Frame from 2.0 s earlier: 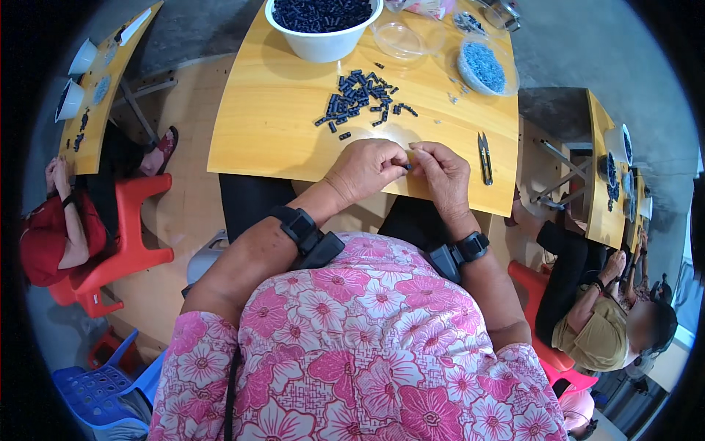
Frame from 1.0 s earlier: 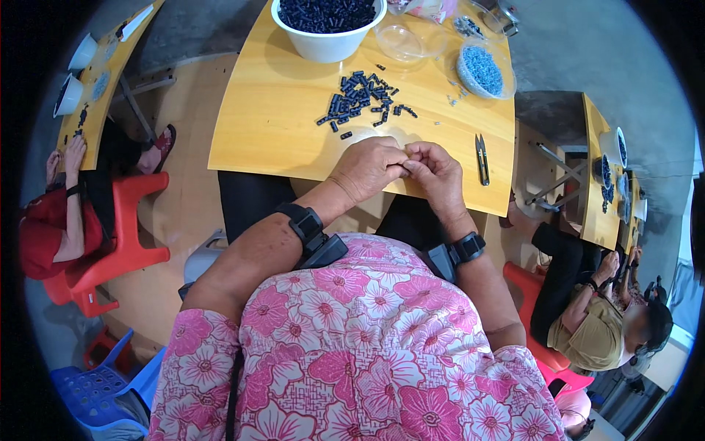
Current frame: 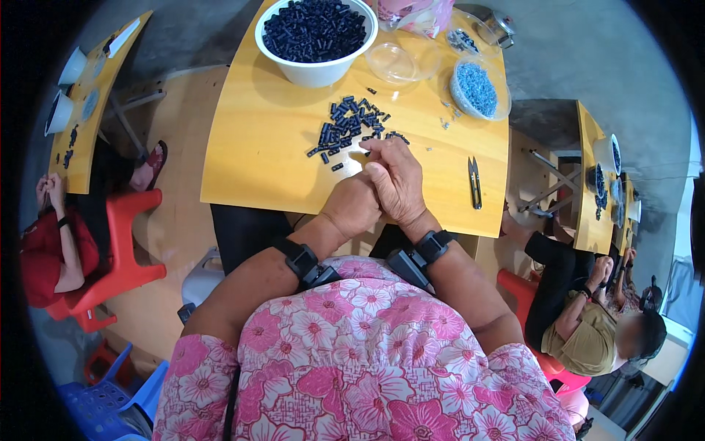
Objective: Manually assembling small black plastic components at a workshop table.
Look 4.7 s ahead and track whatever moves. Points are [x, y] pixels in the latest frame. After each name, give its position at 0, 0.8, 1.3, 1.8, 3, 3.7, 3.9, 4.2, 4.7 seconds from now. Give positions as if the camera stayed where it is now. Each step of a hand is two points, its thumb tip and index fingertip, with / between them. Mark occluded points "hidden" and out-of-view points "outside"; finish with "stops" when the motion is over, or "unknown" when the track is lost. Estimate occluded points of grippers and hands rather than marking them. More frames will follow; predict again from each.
left hand: [391, 202]/[390, 186] [396, 196]/[393, 188] [395, 186]/[391, 183] [388, 187]/[385, 185] stops
right hand: [364, 166]/[367, 147] [413, 144]/[403, 137] [397, 196]/[398, 178] [460, 210]/[471, 198] [461, 244]/[460, 238] [474, 229]/[474, 224] [474, 225]/[474, 219] [473, 222]/[472, 217] [464, 219]/[464, 215]

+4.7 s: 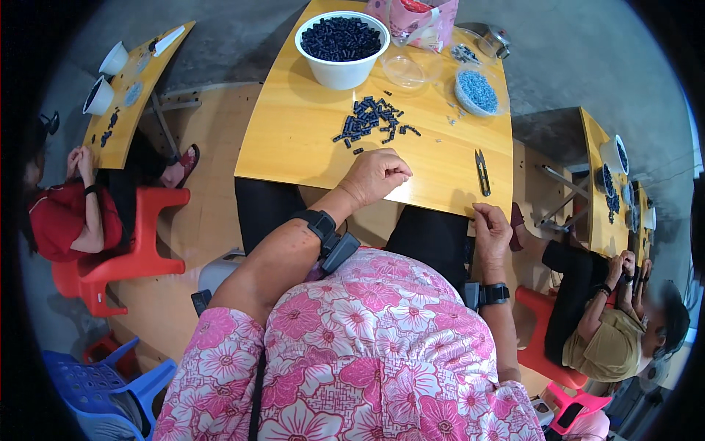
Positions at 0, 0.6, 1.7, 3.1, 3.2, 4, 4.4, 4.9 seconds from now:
small black plastic component: [392, 135] [392, 135] hidden [410, 168] [409, 168] [405, 172] stops
right hand: [477, 212]/[476, 208] [476, 212]/[475, 207] [398, 146]/[392, 141] [415, 173]/[415, 157] [415, 172]/[414, 157] [408, 174]/[410, 165] [445, 149]/[445, 148] [442, 148]/[441, 147]

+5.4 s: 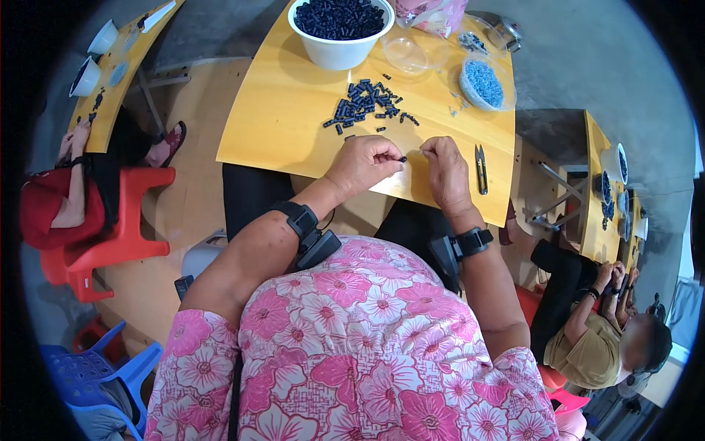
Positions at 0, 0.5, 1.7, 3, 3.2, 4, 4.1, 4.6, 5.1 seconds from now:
small black plastic component: [402, 160] [404, 161] [402, 159] [406, 177] [406, 177] [402, 164] stops
small black plastic piece: [381, 129] [381, 129] [381, 129] hidden hidden [407, 166] [408, 166] hidden hidden
left hand: [400, 167]/[396, 160] [400, 168]/[393, 164] [398, 164]/[393, 162] [404, 182]/[397, 176] [404, 183]/[398, 177] [396, 168]/[395, 164] stops
right hand: [421, 160]/[425, 151] [415, 160]/[414, 153] [407, 170]/[409, 158] [387, 140]/[381, 130] [391, 145]/[383, 132] [415, 161]/[409, 155] [413, 162]/[407, 156] stops

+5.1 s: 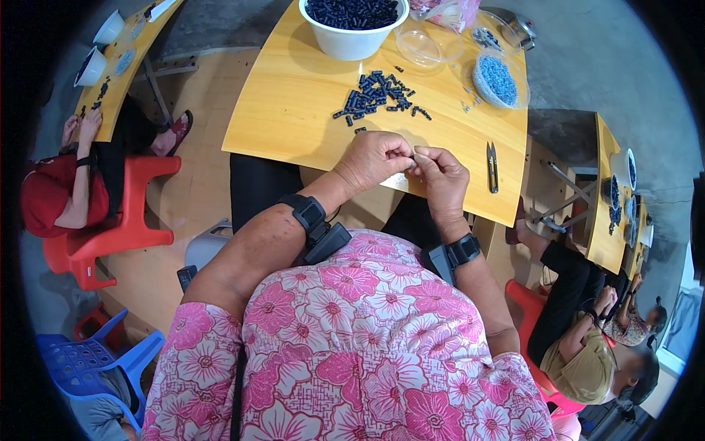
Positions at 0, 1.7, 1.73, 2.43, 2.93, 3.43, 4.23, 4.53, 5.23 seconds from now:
left hand: [406, 161]/[404, 158] [405, 170]/[409, 163] [404, 170]/[409, 163] [411, 175]/[407, 169] [409, 176]/[409, 163] [408, 177]/[405, 165] [411, 180]/[411, 165] [411, 167]/[407, 161] [410, 165]/[405, 160]
right hand: [418, 156]/[414, 151] [410, 113]/[405, 101] [407, 113]/[402, 101] [423, 115]/[407, 112] [395, 121]/[388, 118] [392, 129]/[386, 124] [390, 137]/[389, 127] [438, 114]/[420, 110] [428, 159]/[423, 162]

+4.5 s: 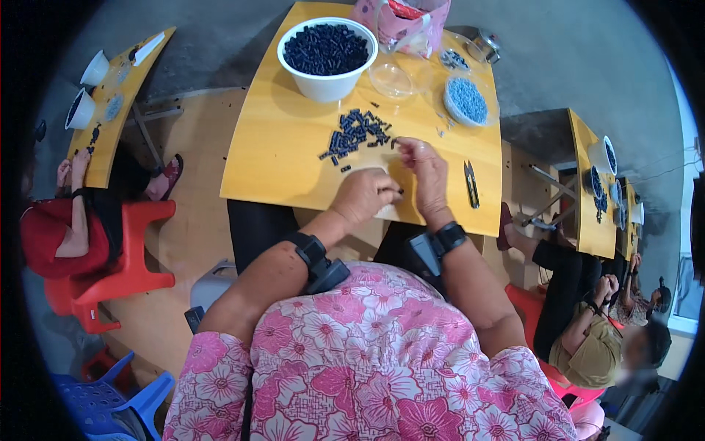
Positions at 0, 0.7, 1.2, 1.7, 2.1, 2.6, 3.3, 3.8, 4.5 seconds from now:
small black plastic component: [400, 192] [402, 193] [491, 251] hidden hidden hidden hidden hidden hidden
small black plastic component: [372, 144] [372, 144] [372, 144] [372, 144] [372, 147] [386, 158] [398, 188] stops
left hand: [396, 197]/[392, 191] [394, 196]/[389, 192] [389, 200]/[388, 196] [389, 205]/[388, 203] [392, 211]/[390, 208] [395, 210]/[393, 207] [392, 192]/[391, 191] [393, 192]/[394, 189] [395, 197]/[392, 192]
right hand: [415, 145]/[398, 143] [411, 188]/[407, 191] [495, 250]/[493, 249] [445, 182]/[443, 173] [384, 152]/[378, 144] [391, 162]/[389, 157] [402, 192]/[402, 185] [407, 194]/[402, 187] [439, 158]/[440, 153]

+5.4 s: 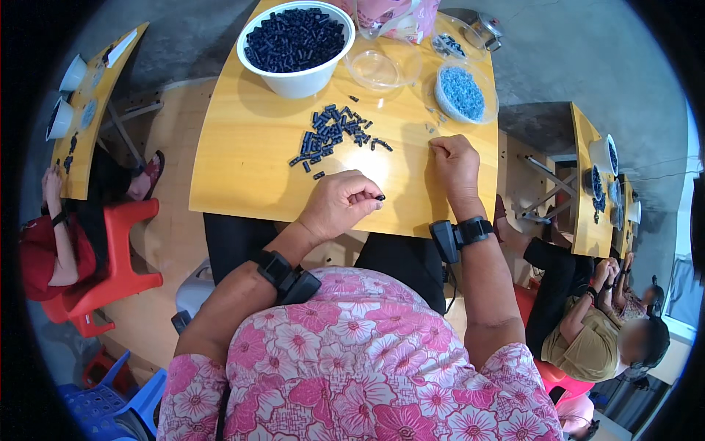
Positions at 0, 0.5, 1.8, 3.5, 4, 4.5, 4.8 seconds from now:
small black plastic component: [380, 197] [382, 194] [382, 190] [380, 181] stops
left hand: [377, 204]/[374, 197] [379, 200]/[377, 194] [377, 194]/[375, 189] [380, 185]/[374, 182] stops
right hand: [437, 147]/[436, 150] [435, 158]/[433, 161] [391, 189]/[388, 185] [401, 163]/[399, 147] [396, 158]/[392, 155] [381, 165]/[382, 161] [394, 177]/[389, 167]

